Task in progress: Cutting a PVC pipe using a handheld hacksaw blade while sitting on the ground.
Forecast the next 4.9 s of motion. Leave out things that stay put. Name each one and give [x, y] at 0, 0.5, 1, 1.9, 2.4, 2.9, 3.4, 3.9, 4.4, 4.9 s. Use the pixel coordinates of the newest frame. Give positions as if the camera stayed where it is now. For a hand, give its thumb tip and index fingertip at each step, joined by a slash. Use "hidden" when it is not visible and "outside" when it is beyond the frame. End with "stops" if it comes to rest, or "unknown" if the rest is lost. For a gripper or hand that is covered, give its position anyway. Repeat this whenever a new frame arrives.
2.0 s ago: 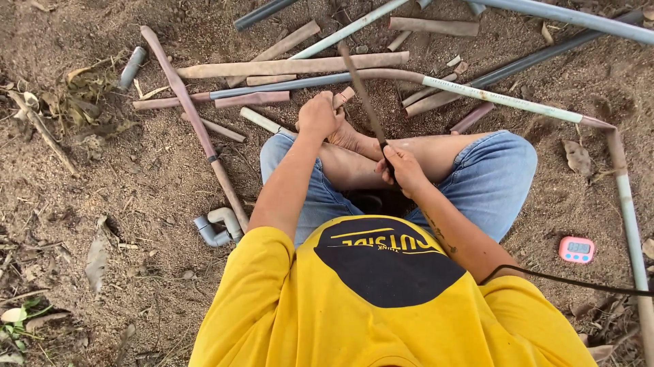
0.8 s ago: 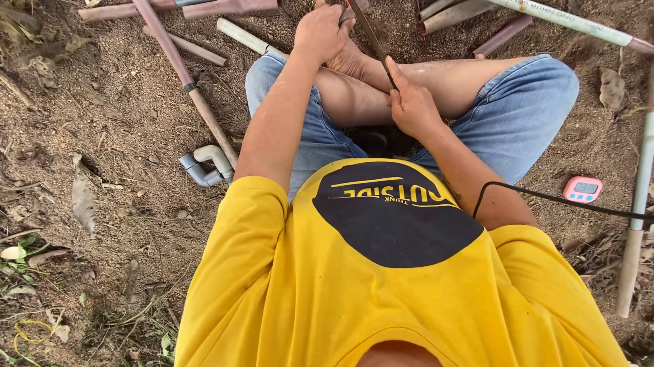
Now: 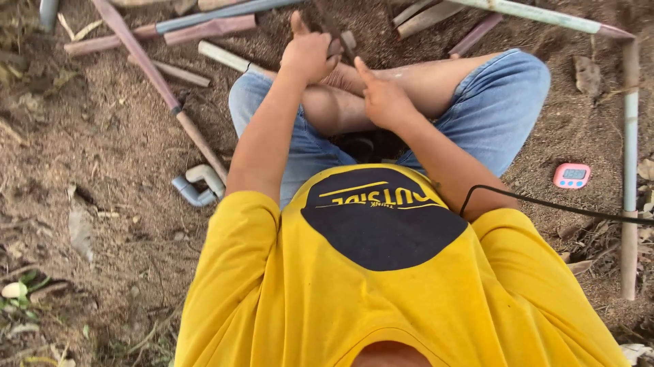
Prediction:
hacksaw blade with black grip: [337, 34] [332, 49] [330, 52] [338, 48] [343, 49] [353, 56] [353, 55] [333, 35] [335, 44] [337, 36]
short brownish PVC pipe piece: [340, 44] [328, 59] [318, 44] [328, 40] [330, 34] [322, 33] [318, 32] [323, 27] [325, 37] [336, 45]
left hand: [331, 50]/[321, 41] [318, 73]/[316, 56] [311, 60]/[305, 47] [319, 55]/[313, 45] [321, 51]/[318, 46] [329, 31]/[320, 32] [326, 29]/[319, 36] [322, 43]/[315, 43] [320, 55]/[314, 44] [328, 62]/[323, 55]
right hand: [371, 94]/[360, 57] [368, 110]/[355, 78] [367, 118]/[356, 85] [367, 114]/[358, 79] [369, 111]/[365, 72] [370, 105]/[371, 71] [374, 101]/[372, 68] [371, 109]/[364, 73] [367, 111]/[358, 76] [363, 104]/[357, 67]

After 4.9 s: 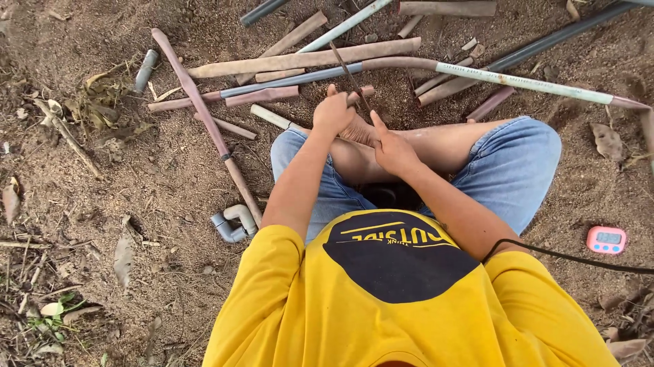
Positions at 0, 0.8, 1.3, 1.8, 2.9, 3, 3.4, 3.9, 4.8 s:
hacksaw blade with black grip: [356, 88] [357, 102] [355, 99] [355, 97] [353, 96] [353, 101] [360, 101] [357, 99] [362, 102]
short brownish PVC pipe piece: [356, 96] [344, 86] [345, 87] [349, 90] [347, 92] [340, 86] [354, 99] stops
left hand: [348, 109]/[345, 104] [339, 101]/[333, 94] [340, 103]/[333, 97] [342, 106]/[335, 97] [340, 106]/[335, 101] [336, 103]/[331, 98] [346, 112]/[341, 108] stops
right hand: [378, 143]/[373, 112] [381, 161]/[377, 129] [378, 162]/[377, 130] [378, 158]/[375, 125] [373, 158]/[372, 125] [375, 164]/[374, 132] [374, 160]/[376, 127] stops

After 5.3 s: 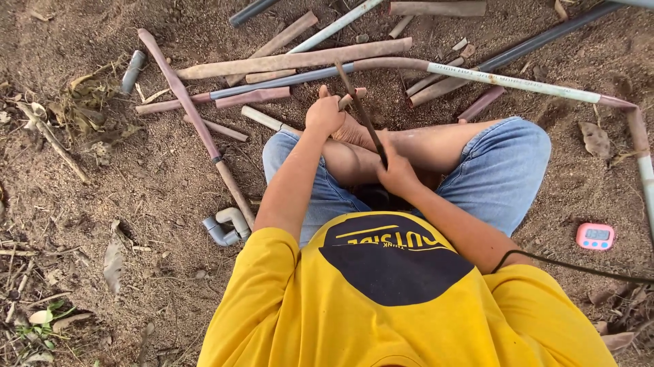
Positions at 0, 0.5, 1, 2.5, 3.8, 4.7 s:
short brownish PVC pipe piece: [348, 99] [350, 106] [348, 108] [342, 95] [353, 77] [351, 91]
left hand: [339, 113]/[338, 106] [342, 121]/[338, 114] [342, 122]/[338, 117] [340, 103]/[334, 98] [347, 89]/[346, 80] [344, 107]/[344, 102]
right hand: [378, 164]/[388, 129] [498, 60]/[496, 61] [544, 41]/[537, 49] [380, 150]/[380, 131] [386, 141]/[384, 111] [384, 153]/[380, 123]

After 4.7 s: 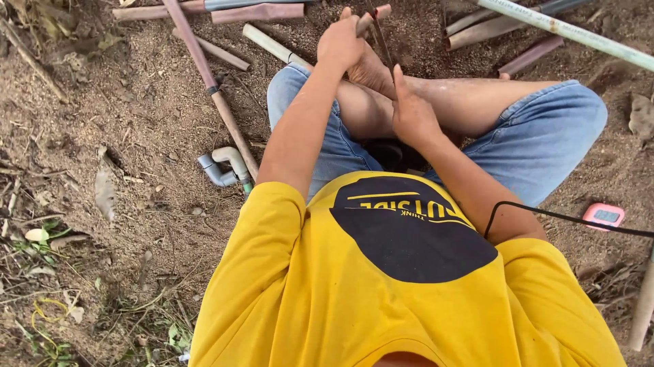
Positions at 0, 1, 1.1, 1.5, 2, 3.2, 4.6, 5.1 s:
hacksaw blade with black grip: [382, 43] [380, 50] [381, 50] [376, 38] [381, 39] [384, 27] [415, 14] [376, 19]
short brownish PVC pipe piece: [368, 19] [353, 30] [350, 27] [342, 21] [348, 22] [382, 51] outside [368, 34]
left hand: [356, 41]/[357, 33] [350, 43]/[350, 35] [351, 37]/[349, 28] [349, 29]/[341, 26] [355, 30]/[349, 25] [373, 61]/[372, 53] [391, 15]/[393, 8] [353, 49]/[353, 33]
right hand: [399, 106]/[400, 68] [393, 108]/[397, 72] [391, 110]/[396, 74] [383, 95]/[388, 57] [385, 97]/[392, 57] [402, 96]/[402, 58] [425, 75]/[425, 32] [392, 81]/[389, 45]

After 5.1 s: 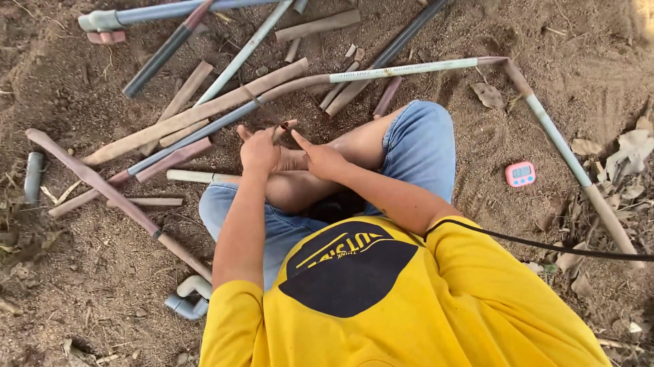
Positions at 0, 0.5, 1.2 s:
hacksaw blade with black grip: [276, 119] [286, 127] [281, 138]
short brownish PVC pipe piece: [281, 129] [291, 142] [274, 133]
left hand: [273, 144]/[270, 133] [280, 155]/[281, 142] [272, 148]/[269, 139]
right hand: [309, 156]/[295, 132] [318, 170]/[306, 144] [313, 181]/[303, 155]

